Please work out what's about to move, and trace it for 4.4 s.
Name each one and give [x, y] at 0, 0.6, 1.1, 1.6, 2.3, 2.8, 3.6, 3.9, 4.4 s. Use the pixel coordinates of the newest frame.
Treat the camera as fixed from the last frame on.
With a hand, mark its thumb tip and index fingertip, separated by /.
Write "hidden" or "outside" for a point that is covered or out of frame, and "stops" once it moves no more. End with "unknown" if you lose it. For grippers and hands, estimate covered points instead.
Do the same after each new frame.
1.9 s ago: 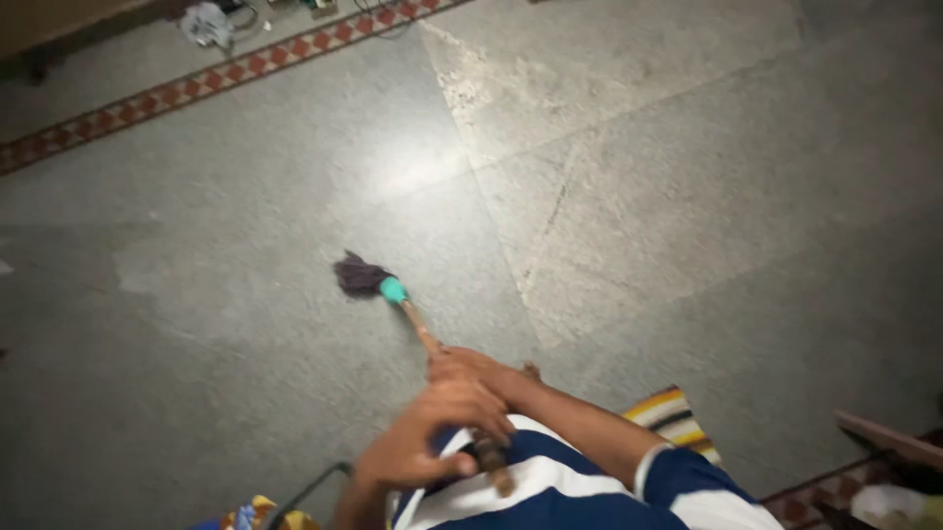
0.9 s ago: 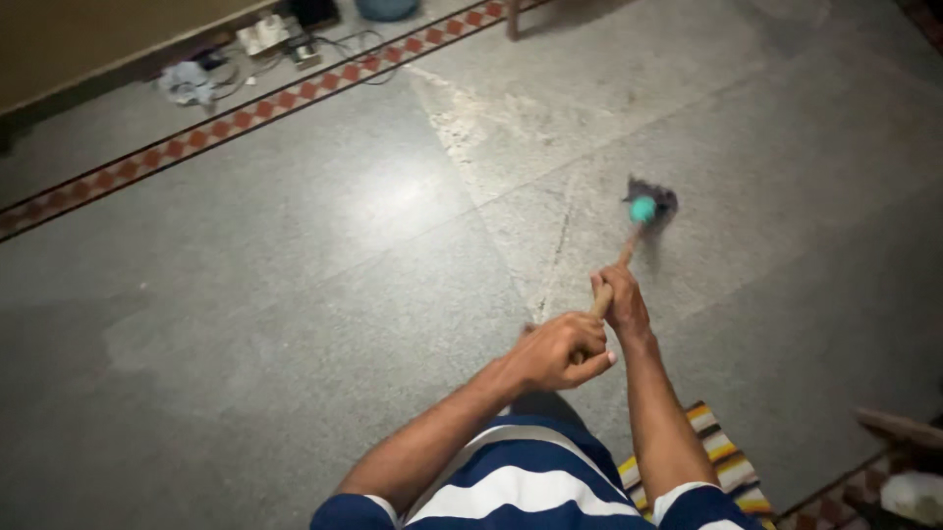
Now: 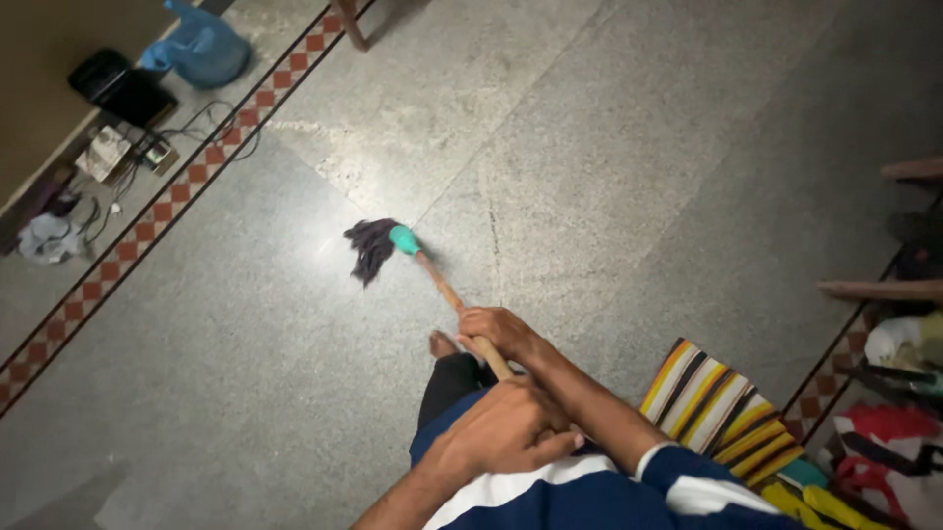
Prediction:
mop with wooden handle and teal collar: [446, 291] [575, 190] [498, 154] [524, 254] [698, 241] [704, 328] [675, 437] [751, 355] [867, 325]
left hand: [574, 445]/[556, 443] [585, 309]/[559, 319] [587, 373]/[558, 366] [680, 329]/[658, 340] [849, 394]/[810, 398] outside outside outside outside
right hand: [460, 338]/[468, 337] [542, 232]/[553, 237] [492, 238]/[497, 235] [550, 301]/[548, 287] [672, 288]/[678, 286] [665, 351]/[667, 347] [668, 464]/[676, 460] [712, 379]/[723, 378] [783, 337]/[786, 333]

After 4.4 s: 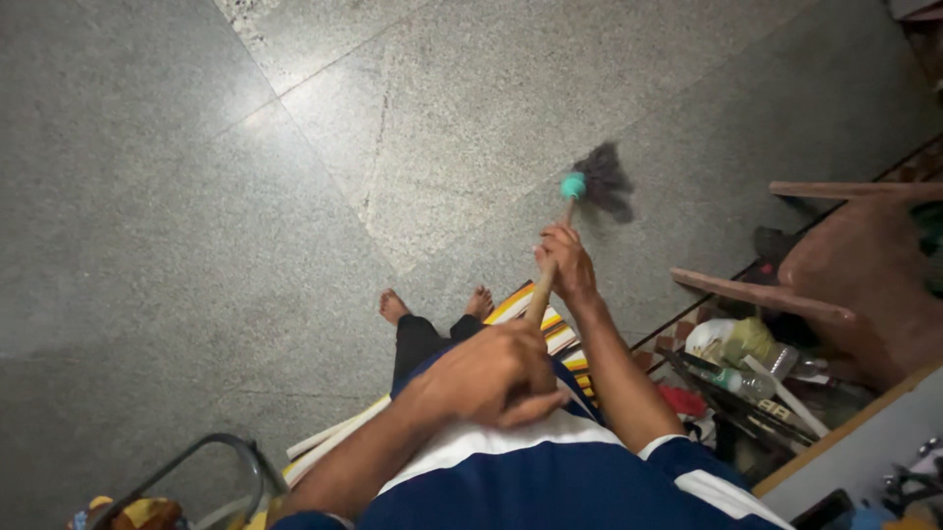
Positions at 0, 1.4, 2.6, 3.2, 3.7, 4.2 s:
mop with wooden handle and teal collar: [564, 224] [521, 257] [324, 333] [512, 279] [519, 224] [371, 177]
left hand: [560, 408]/[523, 401] [497, 414]/[460, 426] outside [486, 445]/[467, 439] [555, 442]/[524, 435] [531, 335]/[508, 338]
right hand: [537, 249]/[542, 246] [483, 295]/[492, 295] [355, 379]/[367, 372] [489, 305]/[498, 306] [493, 257]/[501, 260] [389, 242]/[396, 237]

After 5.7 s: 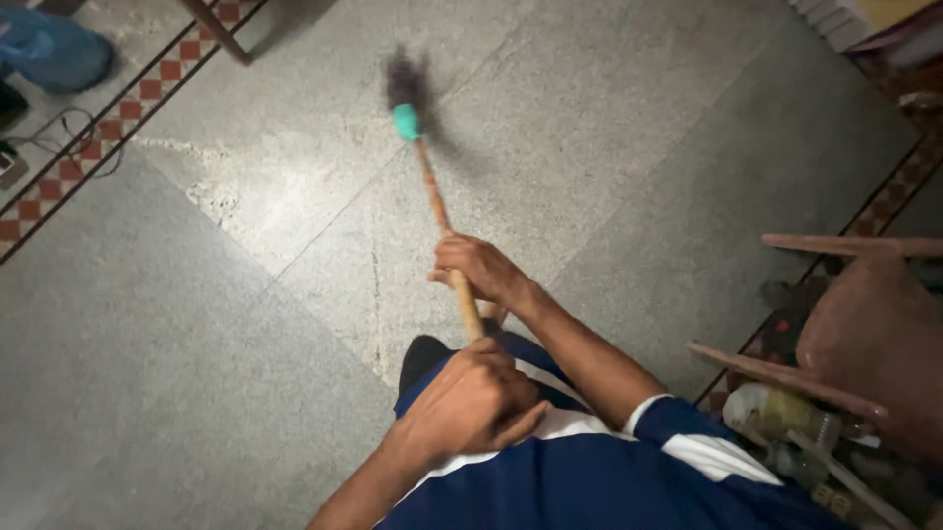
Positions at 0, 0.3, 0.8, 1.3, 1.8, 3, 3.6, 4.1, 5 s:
mop with wooden handle and teal collar: [439, 211] [383, 223] [404, 133] [523, 109] [526, 185] outside outside outside outside
left hand: [542, 414]/[511, 419] [506, 354]/[487, 358] [391, 291]/[381, 293] [349, 232]/[345, 226] [480, 40]/[461, 46] outside outside outside outside
right hand: [433, 282]/[444, 274] [393, 287]/[400, 279] [394, 206]/[407, 210] [479, 158]/[484, 167] [483, 178]/[475, 190] outside outside outside outside

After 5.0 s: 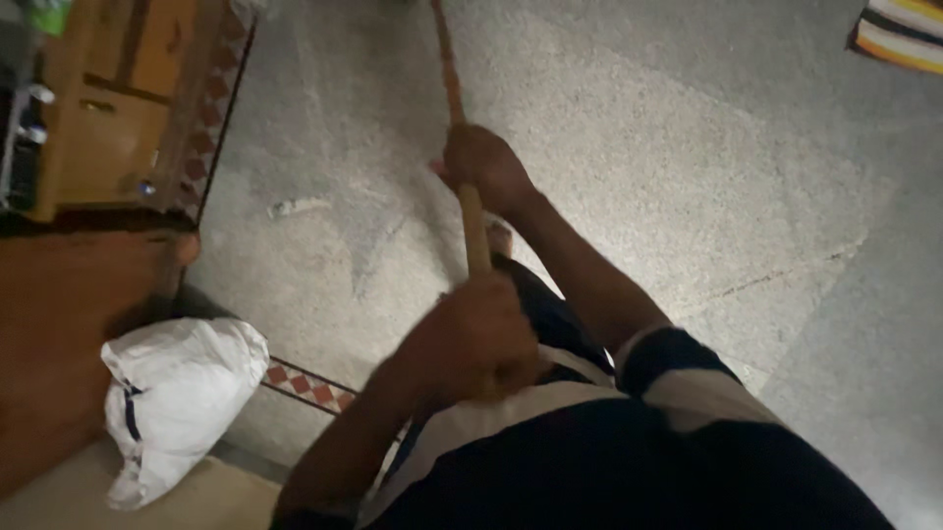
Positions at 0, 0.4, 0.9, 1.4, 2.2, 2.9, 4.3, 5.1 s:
mop with wooden handle and teal collar: [455, 106] [516, 170] [445, 239] [351, 165] [336, 395] [357, 285] [582, 430] [818, 292]
left hand: [551, 366]/[512, 368] [425, 449]/[386, 425] [294, 330]/[262, 313] [247, 312]/[210, 297] [152, 456]/[153, 425] [138, 375]/[150, 347] [496, 429]/[492, 395] [694, 415]/[686, 377]
right hand: [431, 168]/[452, 174] [470, 231]/[484, 239] [419, 255]/[423, 257] [339, 174]/[348, 180] [342, 355]/[338, 366] [360, 263]/[360, 269] [551, 355]/[542, 364] [718, 263]/[712, 268]

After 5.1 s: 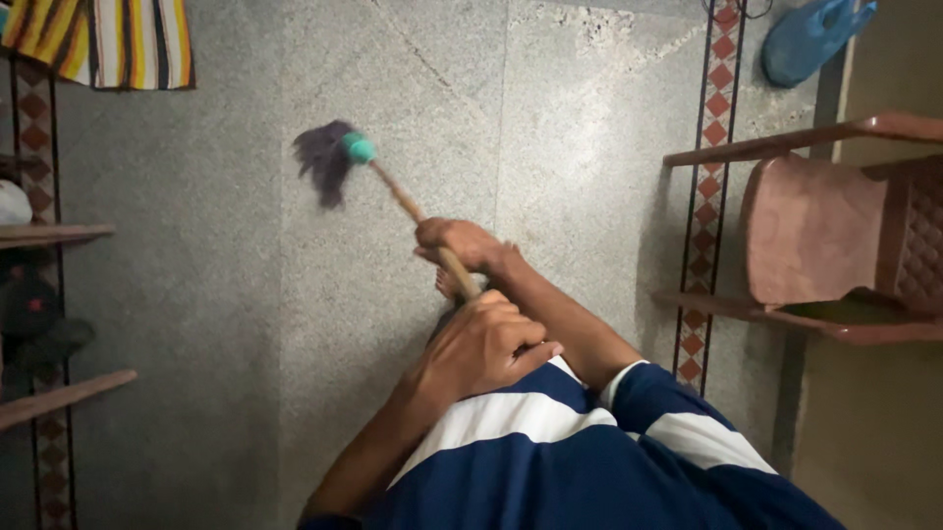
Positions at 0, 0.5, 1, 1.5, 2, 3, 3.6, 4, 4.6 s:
mop with wooden handle and teal collar: [408, 205] [553, 148] [512, 10] outside outside outside outside outside outside
left hand: [556, 351]/[525, 353] [513, 223]/[482, 236] [640, 127]/[586, 143] [677, 23]/[622, 44] outside outside outside outside outside
right hand: [419, 255]/[426, 250] [503, 184]/[511, 186] [479, 94]/[488, 96] [488, 40]/[494, 48] outside outside outside outside outside

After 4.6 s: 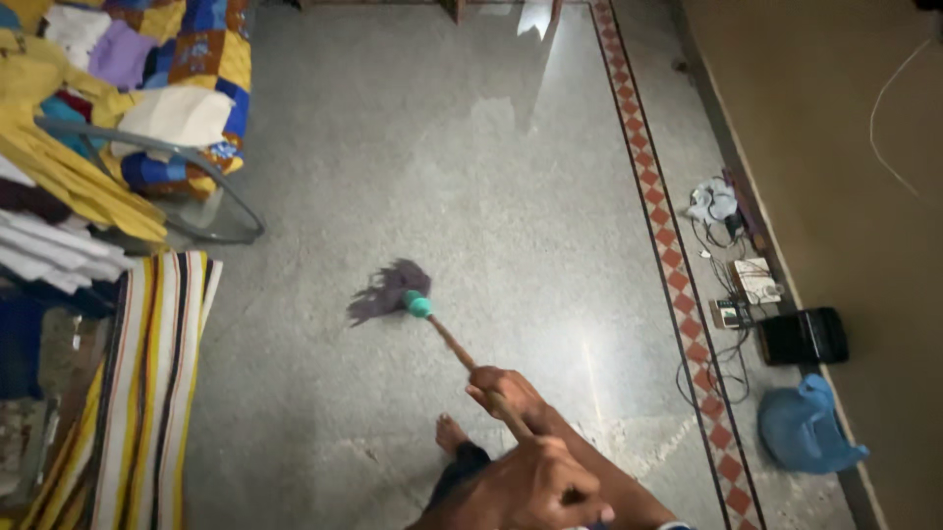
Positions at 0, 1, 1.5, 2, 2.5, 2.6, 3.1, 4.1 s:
mop with wooden handle and teal collar: [461, 355] [493, 227] [500, 189] [520, 146] [424, 112] [412, 108] [473, 48] outside
left hand: [599, 520]/[569, 505] [593, 302]/[574, 306] [601, 252]/[568, 257] [507, 177]/[480, 187] [493, 150]/[466, 166] [495, 142]/[469, 159] [536, 61]/[501, 72] outside
right hand: [469, 389]/[483, 394] [486, 277]/[497, 281] [498, 239]/[507, 244] [494, 190]/[502, 198] [423, 175]/[431, 178] [416, 175]/[424, 176] [465, 115]/[471, 117] [449, 56]/[456, 61]

